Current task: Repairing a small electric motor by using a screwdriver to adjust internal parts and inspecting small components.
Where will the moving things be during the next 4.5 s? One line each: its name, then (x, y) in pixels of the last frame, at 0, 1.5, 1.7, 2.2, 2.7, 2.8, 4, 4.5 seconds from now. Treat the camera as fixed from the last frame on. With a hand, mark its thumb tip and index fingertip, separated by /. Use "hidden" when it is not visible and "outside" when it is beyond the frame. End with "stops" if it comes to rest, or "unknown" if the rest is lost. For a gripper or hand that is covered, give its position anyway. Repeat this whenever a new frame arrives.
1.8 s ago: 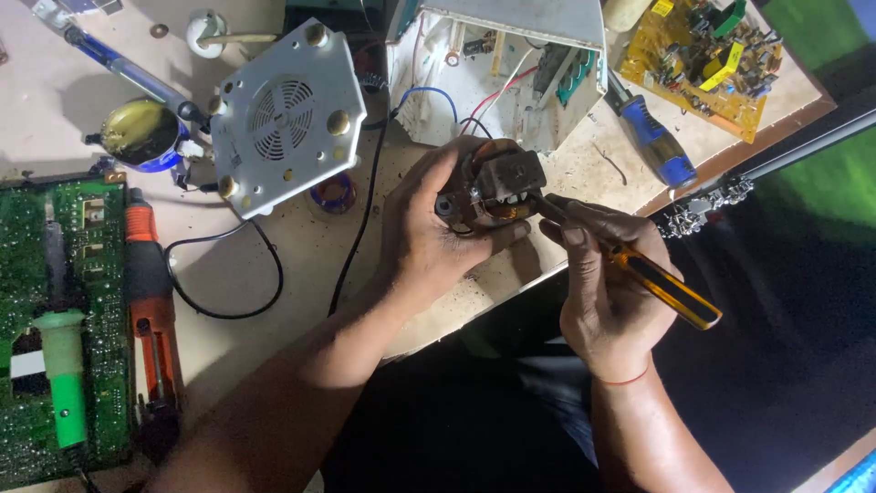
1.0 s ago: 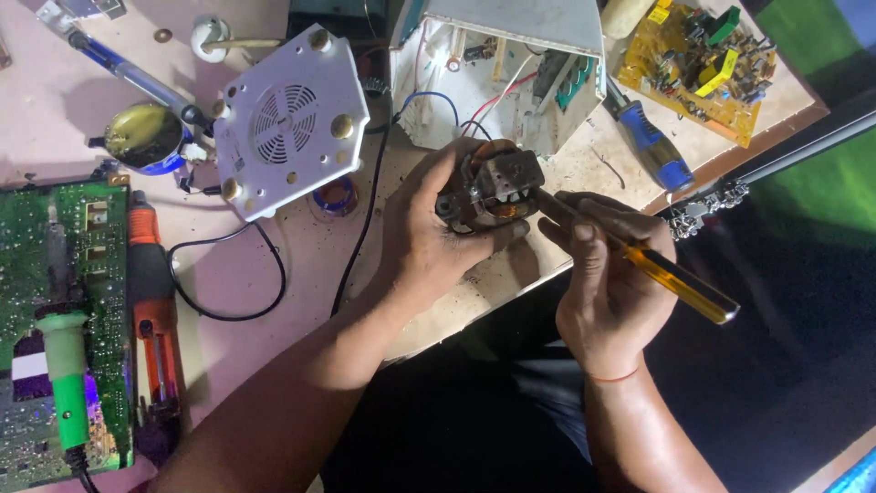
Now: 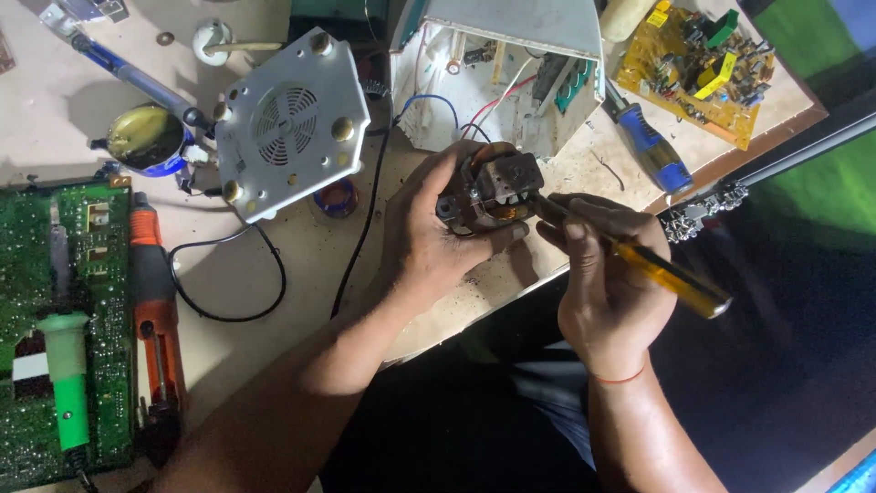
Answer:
yellow and black handled screwdriver: (630, 253) (591, 279) (614, 276) (615, 269) (618, 258) (621, 256) (611, 267) (620, 255)
right hand: (579, 227)/(584, 220) (549, 243)/(553, 235) (573, 251)/(578, 240) (569, 239)/(575, 225) (569, 232)/(578, 219) (570, 233)/(578, 222) (565, 236)/(571, 220) (571, 230)/(577, 218)

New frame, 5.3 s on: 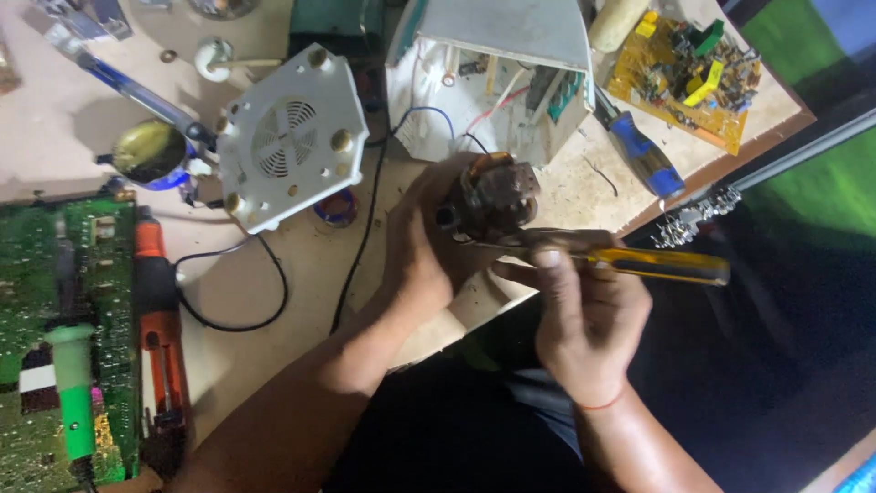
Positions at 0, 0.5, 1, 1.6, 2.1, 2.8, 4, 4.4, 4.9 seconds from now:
small electric motor with copper windings: (491, 197) (488, 192) (486, 192) (489, 192) (491, 194) (489, 194) (490, 194) (485, 192) (469, 171)
yellow and black handled screwdriver: (602, 257) (632, 247) (636, 252) (641, 252) (642, 245) (645, 231) (612, 266) (639, 285) (652, 260)
left hand: (511, 219)/(492, 163) (517, 228)/(484, 158) (500, 231)/(473, 161) (500, 226)/(486, 155) (502, 230)/(494, 166) (500, 231)/(483, 163) (522, 225)/(486, 156) (443, 166)/(467, 160) (484, 208)/(476, 163)
right hand: (547, 248)/(530, 245) (583, 220)/(597, 222) (560, 228)/(603, 229) (550, 223)/(574, 227) (551, 218)/(575, 224) (583, 209)/(577, 213) (555, 237)/(566, 247) (590, 240)/(597, 257) (609, 234)/(615, 217)

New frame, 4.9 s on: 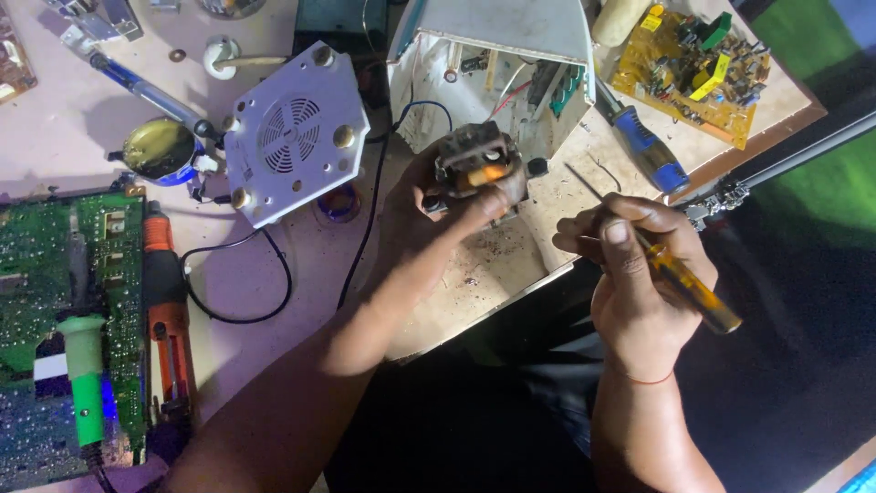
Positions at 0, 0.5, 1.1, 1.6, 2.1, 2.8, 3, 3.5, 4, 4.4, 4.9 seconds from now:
small electric motor with copper windings: (476, 167) (445, 144) (443, 144) (442, 142) (440, 141) (442, 141) (444, 140) (450, 138) (451, 139) (440, 135) (449, 136)
yellow and black handled screwdriver: (654, 252) (578, 243) (543, 198) (568, 182) stops
left hand: (489, 203)/(484, 160) (427, 148)/(427, 143) (440, 157)/(428, 143) (431, 158)/(430, 140) (430, 149)/(435, 138) (422, 126)/(424, 134) (430, 126)/(432, 132) (423, 130)/(436, 122) (424, 128)/(429, 130) (420, 117)/(423, 132) (445, 143)/(440, 146)
right hand: (615, 229)/(622, 212) (544, 238)/(559, 230) (536, 218)/(549, 186) (501, 210)/(514, 187) (484, 188)/(492, 181) (487, 198)/(488, 187) (494, 194)/(485, 198) (495, 197)/(495, 208) (496, 189)/(496, 218) (492, 183)/(492, 204) (482, 192)/(488, 217)

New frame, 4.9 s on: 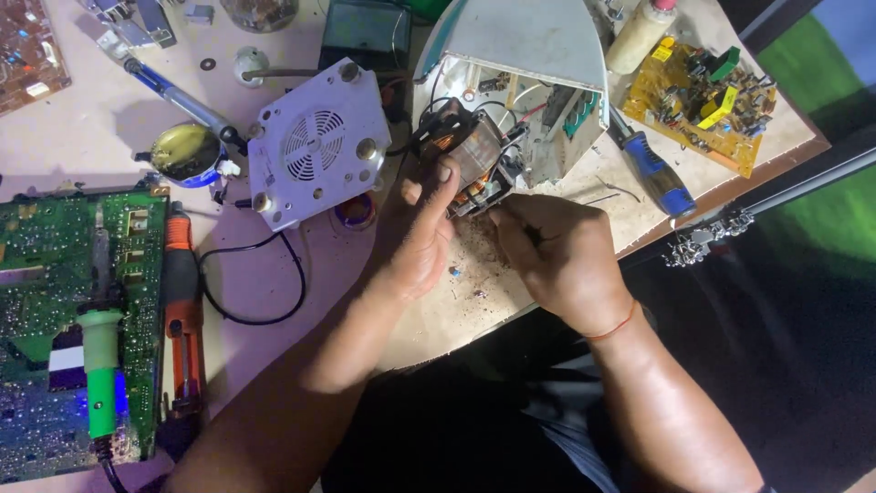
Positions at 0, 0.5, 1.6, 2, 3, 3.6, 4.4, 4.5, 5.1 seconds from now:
left hand: (465, 163)/(459, 165) (451, 152)/(450, 156) (446, 159)/(465, 148) (451, 162)/(466, 152) (454, 160)/(469, 146) (448, 164)/(462, 147) (459, 161)/(475, 154) (460, 155)/(473, 155) (455, 157)/(464, 163)
right hand: (497, 210)/(501, 235) (500, 217)/(484, 242) (506, 212)/(497, 252) (510, 215)/(487, 236) (511, 213)/(515, 217) (521, 206)/(496, 236) (510, 218)/(512, 225) (516, 216)/(505, 235) (508, 215)/(513, 216)

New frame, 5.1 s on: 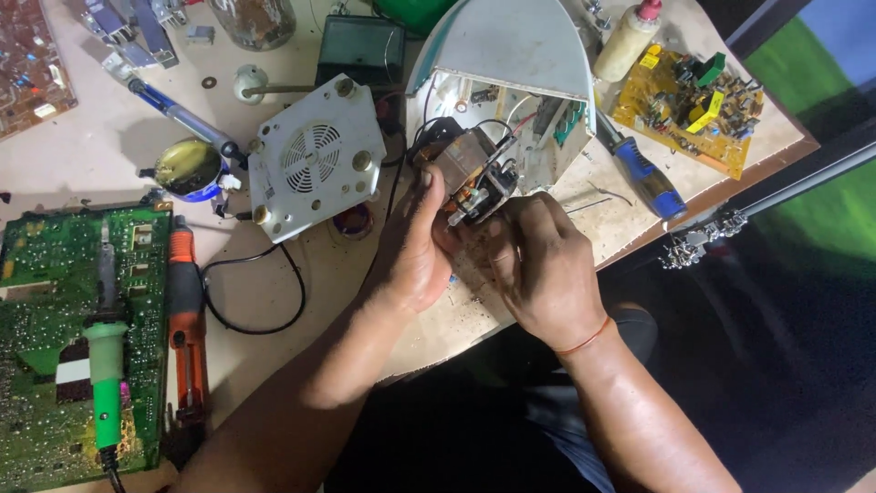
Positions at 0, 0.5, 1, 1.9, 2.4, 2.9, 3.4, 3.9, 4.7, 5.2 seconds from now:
left hand: (445, 167)/(455, 172) (448, 171)/(459, 169) (448, 174)/(467, 159) (443, 167)/(463, 157) (447, 165)/(463, 156) (451, 165)/(461, 160) (450, 163)/(469, 154) (443, 175)/(462, 158) (439, 166)/(459, 143) (444, 166)/(460, 155)
right hand: (499, 222)/(505, 222) (501, 229)/(506, 235) (509, 215)/(487, 244) (496, 220)/(502, 223) (500, 224)/(511, 220) (499, 219)/(508, 222) (502, 222)/(504, 225) (516, 215)/(501, 244) (500, 214)/(506, 224) (499, 217)/(512, 214)

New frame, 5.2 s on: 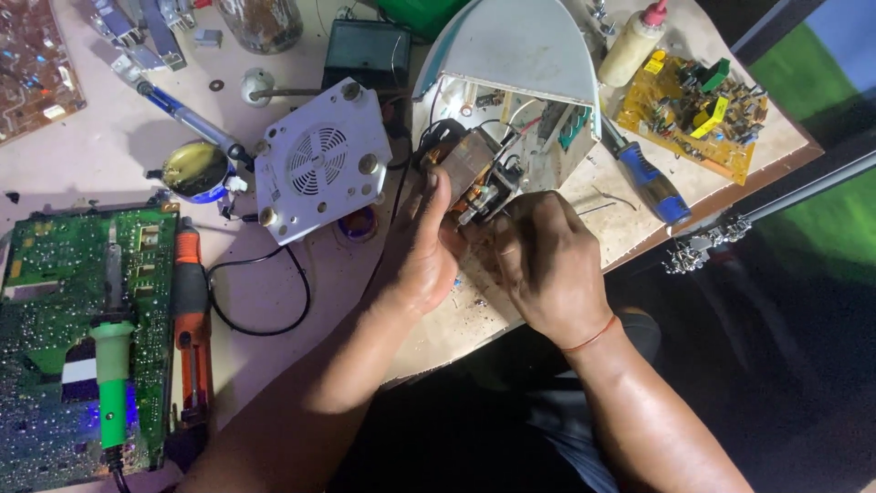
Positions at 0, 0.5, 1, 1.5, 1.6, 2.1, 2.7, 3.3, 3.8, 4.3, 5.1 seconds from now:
right hand: (504, 221)/(517, 217) (512, 219)/(512, 223) (511, 217)/(495, 241) (514, 219)/(504, 249) (515, 215)/(504, 248) (512, 221)/(505, 223) (509, 219)/(498, 243) (509, 219)/(511, 224) (514, 219)/(507, 233) (507, 218)/(502, 239) (513, 214)/(503, 226)

